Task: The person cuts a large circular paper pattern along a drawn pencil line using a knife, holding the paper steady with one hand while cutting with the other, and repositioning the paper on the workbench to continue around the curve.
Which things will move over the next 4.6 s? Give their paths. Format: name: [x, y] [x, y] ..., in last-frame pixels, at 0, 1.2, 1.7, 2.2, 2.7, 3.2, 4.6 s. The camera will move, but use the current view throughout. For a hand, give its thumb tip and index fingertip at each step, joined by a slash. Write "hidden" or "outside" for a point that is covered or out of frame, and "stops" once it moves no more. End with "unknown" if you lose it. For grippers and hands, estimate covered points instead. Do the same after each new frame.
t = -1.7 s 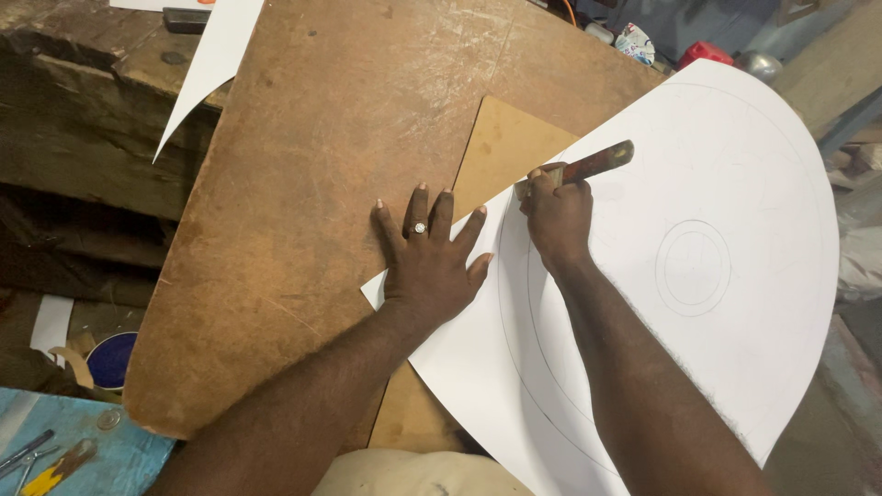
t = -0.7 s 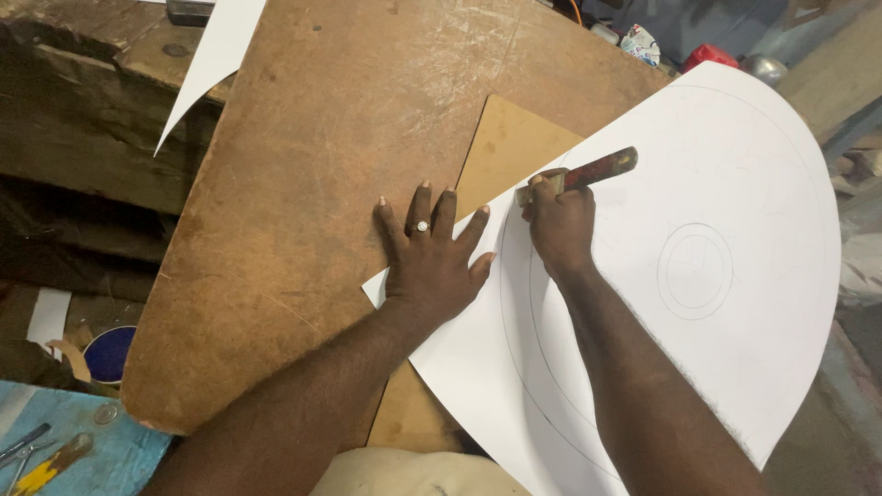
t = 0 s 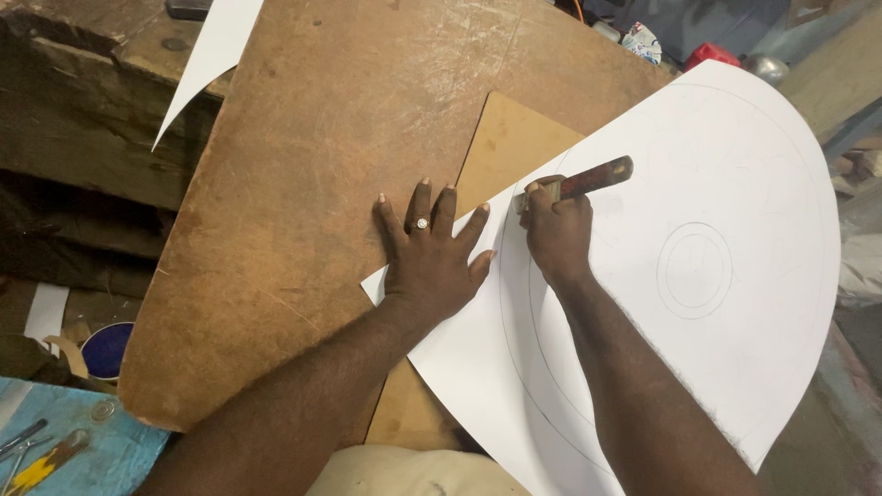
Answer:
knife with dark red handle: [577, 183] [572, 209] [567, 222] [564, 233] [562, 246] [561, 256] [558, 294]
right hand: [535, 187]/[524, 200] [529, 209]/[519, 220] [525, 222]/[517, 230] [523, 233]/[515, 241] [522, 245]/[513, 254] [520, 253]/[512, 265] [516, 291]/[510, 298]

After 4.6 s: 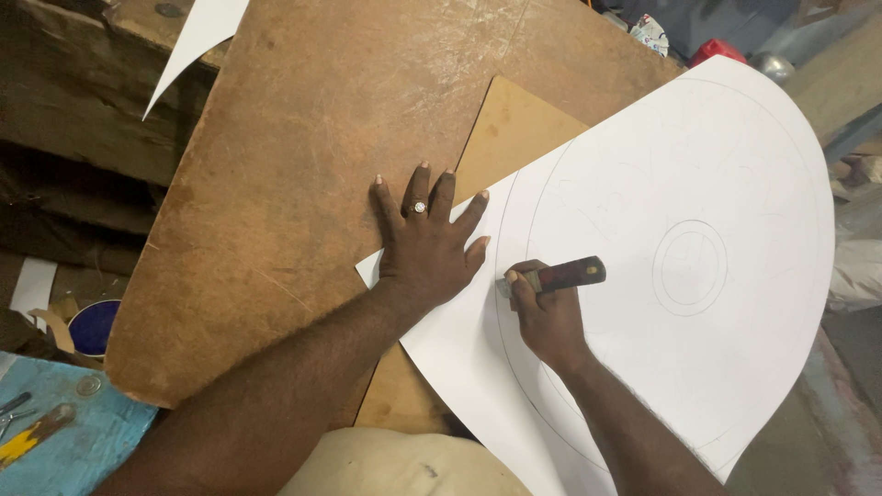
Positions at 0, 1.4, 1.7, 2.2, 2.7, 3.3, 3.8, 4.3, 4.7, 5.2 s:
large white paper circle pattern: [650, 276] [672, 258] stops
knife with dark red handle: [553, 278] [554, 300] [551, 302] [550, 304] [556, 296] [559, 298] stops
left hand: [480, 242]/[477, 194] [474, 250]/[463, 203] [494, 319]/[501, 275] [500, 312]/[493, 305] [498, 285]/[477, 284] [518, 319]/[535, 270] [503, 309]/[520, 266] [511, 307]/[496, 287] [515, 313]/[502, 309] [508, 305]/[498, 304]
right hand: [511, 274]/[504, 281] [518, 289]/[505, 289] [512, 293]/[502, 289] [512, 300]/[499, 300] [522, 295]/[506, 295] [525, 297]/[506, 292] [524, 296]/[507, 295] [532, 293]/[513, 291] stops

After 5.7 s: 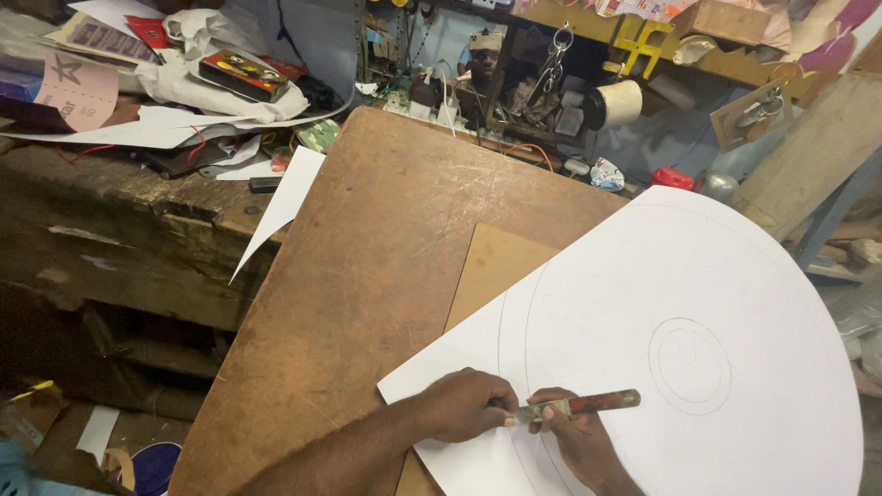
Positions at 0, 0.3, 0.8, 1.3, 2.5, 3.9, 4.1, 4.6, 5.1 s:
left hand: [513, 423]/[508, 417] [514, 420]/[507, 417] [514, 417]/[507, 416] [517, 418]/[508, 416] [519, 422]/[509, 418] [520, 420]/[508, 415] [515, 413]/[508, 414] [513, 403]/[505, 409] [517, 418]/[510, 413]

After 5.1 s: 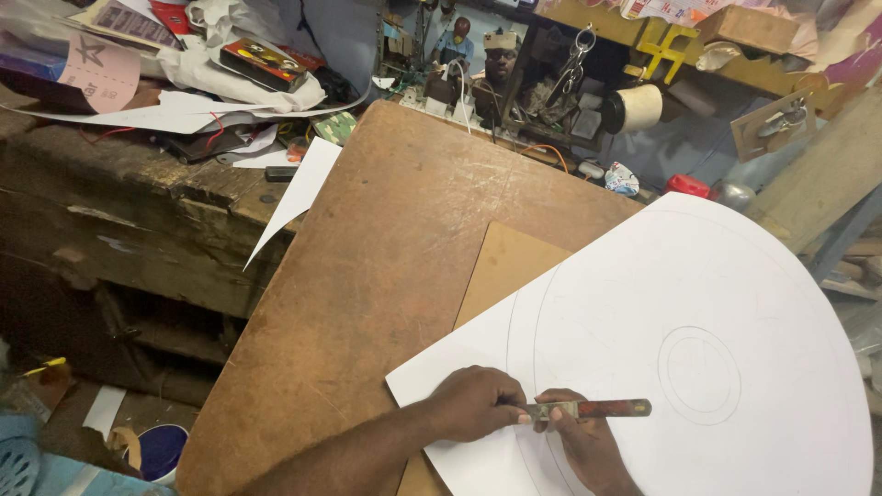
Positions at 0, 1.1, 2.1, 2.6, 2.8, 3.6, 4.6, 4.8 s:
large white paper circle pattern: [663, 366] [663, 366] [667, 372] [679, 372] [678, 372] [674, 373] [681, 369] [683, 370]
knife with dark red handle: [587, 409] [589, 409] [592, 410] [612, 399] stops
left hand: [525, 422]/[518, 416] [524, 413]/[517, 410] [487, 360]/[477, 333] [510, 491]/[519, 433] outside/[520, 439] [498, 385]/[502, 388] [534, 346]/[508, 287] [534, 350]/[506, 297]
right hand: [554, 407]/[537, 404] [556, 409]/[540, 399] [561, 408]/[545, 401] [599, 394]/[576, 389] stops

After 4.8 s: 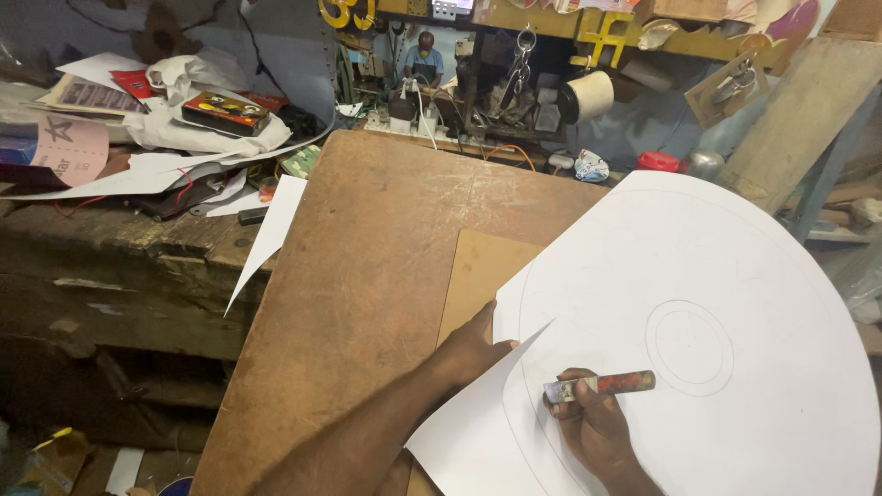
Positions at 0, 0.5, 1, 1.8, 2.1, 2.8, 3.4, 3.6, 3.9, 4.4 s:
left hand: [516, 349]/[486, 300] [509, 383]/[486, 347] [509, 400]/[497, 389] [520, 293]/[517, 321] [519, 294]/[517, 318] [513, 357]/[513, 359] [513, 392]/[509, 390] [510, 393]/[507, 391] [509, 368]/[508, 371] [520, 306]/[519, 316]

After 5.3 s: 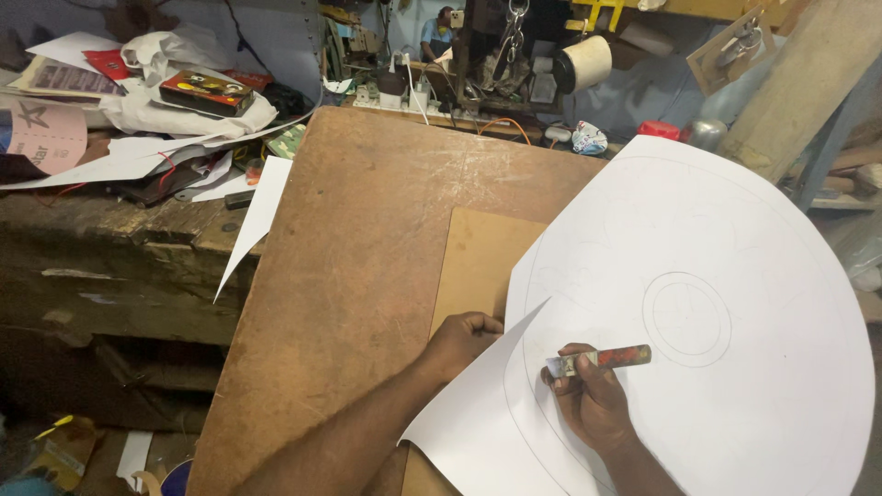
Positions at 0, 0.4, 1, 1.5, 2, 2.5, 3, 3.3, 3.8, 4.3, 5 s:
large white paper circle pattern: [660, 324] [656, 323] [642, 299] [636, 282] [624, 279] [608, 315] [580, 303] [559, 281] [550, 273] [554, 269] [571, 264]
knife with dark red handle: [598, 360] [594, 370] [550, 301] [548, 230] [555, 268] [537, 339] [550, 286] [540, 261] [537, 262] [536, 263] [530, 262]
left hand: [505, 338]/[504, 339] [476, 339]/[486, 362] [435, 319]/[440, 309] [439, 289]/[439, 257] [433, 289]/[435, 254] [436, 305]/[420, 262] [464, 299]/[457, 264] [459, 299]/[457, 263] stops
right hand: [584, 357]/[567, 356] [565, 367]/[549, 357] [521, 290]/[513, 279] [523, 216]/[520, 206] [533, 252]/[531, 237] [512, 311]/[506, 293] [511, 281]/[508, 279] [500, 259]/[496, 268] stops

